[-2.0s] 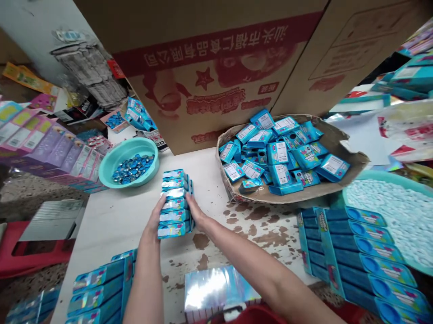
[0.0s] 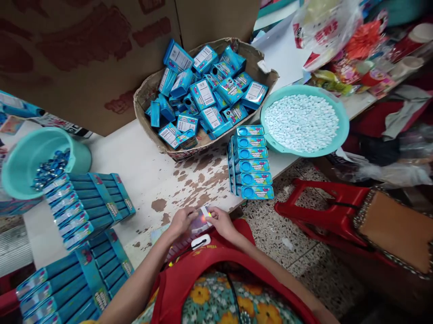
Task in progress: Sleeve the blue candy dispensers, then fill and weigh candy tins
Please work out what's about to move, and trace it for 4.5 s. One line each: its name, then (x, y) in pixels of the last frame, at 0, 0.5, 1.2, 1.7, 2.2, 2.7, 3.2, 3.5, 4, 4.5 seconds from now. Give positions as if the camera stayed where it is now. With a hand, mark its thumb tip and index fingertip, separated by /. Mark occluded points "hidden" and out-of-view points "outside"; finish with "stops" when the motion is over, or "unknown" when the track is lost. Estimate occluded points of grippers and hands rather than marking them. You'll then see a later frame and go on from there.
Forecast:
holographic sticker sheet: (186, 231) (186, 228) (184, 229) (185, 229) (200, 228) (200, 228) (200, 228) (200, 228) (200, 228) (189, 229)
small holographic sticker: hidden hidden hidden (202, 202) (223, 215) (249, 191) stops
left hand: (198, 215)/(198, 217) (200, 200)/(202, 205) (199, 200)/(200, 205) (198, 198)/(199, 203) (222, 216)/(225, 219) (244, 189)/(242, 188) (243, 189)/(238, 186) (241, 189)/(239, 185) (203, 196)/(197, 194) (196, 213)/(196, 208)
right hand: (207, 218)/(207, 214) (209, 206)/(207, 195) (203, 209)/(200, 199) (205, 212)/(202, 210) (229, 215)/(228, 218) (259, 189)/(263, 190) (261, 189)/(270, 187) (261, 189)/(270, 188) (279, 207)/(291, 200) (208, 207)/(209, 201)

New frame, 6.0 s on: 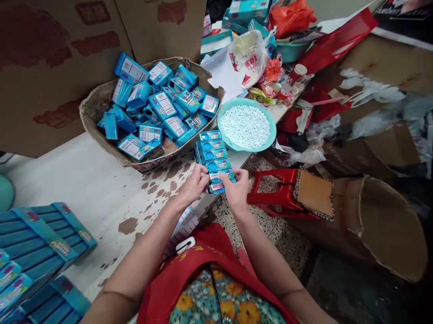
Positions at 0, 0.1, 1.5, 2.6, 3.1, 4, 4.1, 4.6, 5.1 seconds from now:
holographic sticker sheet: (181, 229) (181, 229) (162, 248) (171, 234) (171, 234) (160, 245) (160, 245) (157, 240) (168, 235)
left hand: (210, 176)/(208, 174) (210, 178)/(208, 176) (166, 220)/(164, 230) (205, 167)/(205, 165) (181, 182)/(181, 180) (160, 224)/(160, 231) (159, 224)/(159, 231) (169, 220)/(171, 207) (201, 157)/(202, 153)
right hand: (223, 173)/(228, 171) (224, 172)/(231, 170) (175, 228)/(165, 222) (221, 163)/(222, 165) (233, 172)/(235, 166) (167, 230)/(159, 221) (171, 232)/(162, 225) (176, 219)/(177, 221) (217, 153)/(219, 155)

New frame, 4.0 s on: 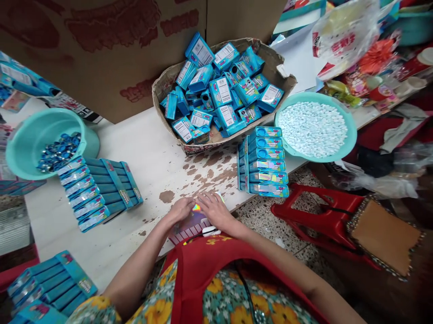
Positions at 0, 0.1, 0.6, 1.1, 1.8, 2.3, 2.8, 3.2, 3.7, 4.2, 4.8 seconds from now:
holographic sticker sheet: (194, 221) (193, 221) (198, 217) (211, 217) (200, 216) (193, 218) (192, 220) (201, 216) (201, 216) (197, 216) (193, 219)
left hand: (195, 203)/(193, 209) (194, 203)/(192, 209) (210, 203)/(211, 192) (257, 150)/(259, 147) (196, 191)/(196, 193) (188, 202)/(187, 208) (187, 200)/(188, 203) (232, 177)/(231, 184) (253, 139)/(255, 135) (194, 187)/(192, 190) (184, 209)/(180, 215)
right hand: (200, 211)/(194, 201) (203, 213)/(196, 204) (218, 205)/(218, 207) (277, 150)/(277, 153) (220, 206)/(222, 197) (207, 202)/(204, 190) (198, 210)/(198, 211) (245, 175)/(245, 178) (273, 137)/(276, 136) (223, 202)/(224, 188) (191, 212)/(185, 201)

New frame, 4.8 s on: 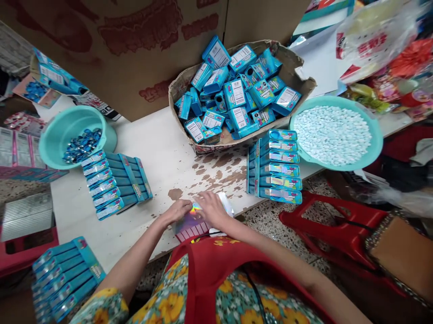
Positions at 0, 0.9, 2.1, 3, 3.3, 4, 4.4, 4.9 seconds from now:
sleeved pack of blue candy dispensers: (281, 166) (281, 166) (282, 171) (91, 185) stops
left hand: (192, 206)/(188, 212) (233, 184)/(230, 190) unknown
right hand: (199, 210)/(194, 199) (244, 182)/(243, 184) (304, 161)/(281, 159) (84, 185)/(101, 165) (194, 203)/(201, 193) (192, 208)/(189, 201) (195, 214)/(194, 213) (233, 197)/(233, 199)

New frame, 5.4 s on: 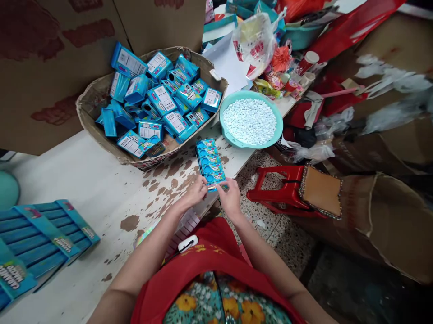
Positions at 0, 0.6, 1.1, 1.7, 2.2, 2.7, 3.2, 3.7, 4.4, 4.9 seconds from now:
left hand: (209, 189)/(207, 186) (207, 192)/(206, 186) (163, 203)/(162, 206) (155, 228)/(157, 225) (153, 224)/(154, 231) (152, 226)/(151, 234) (152, 223)/(154, 229) (153, 228)/(155, 230) (150, 224)/(152, 223) (191, 194)/(194, 192)
right hand: (219, 185)/(221, 184) (220, 184)/(224, 184) (211, 198)/(215, 189) (195, 215)/(197, 211) (165, 226)/(160, 215) (158, 234)/(153, 223) (159, 226)/(159, 227) (161, 230)/(155, 224) (158, 231)/(159, 232) (201, 191)/(203, 192)

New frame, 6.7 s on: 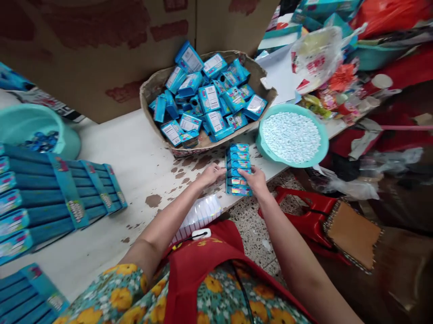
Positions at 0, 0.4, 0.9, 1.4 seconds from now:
holographic sticker sheet: (196, 217) (188, 221) (189, 219) (183, 223)
left hand: (225, 168)/(220, 171) (165, 216)/(163, 211) (165, 211)/(165, 215) (182, 205)/(184, 201)
right hand: (240, 169)/(245, 168) (188, 210)/(184, 204) (176, 223)/(168, 216) (187, 202)/(189, 205)

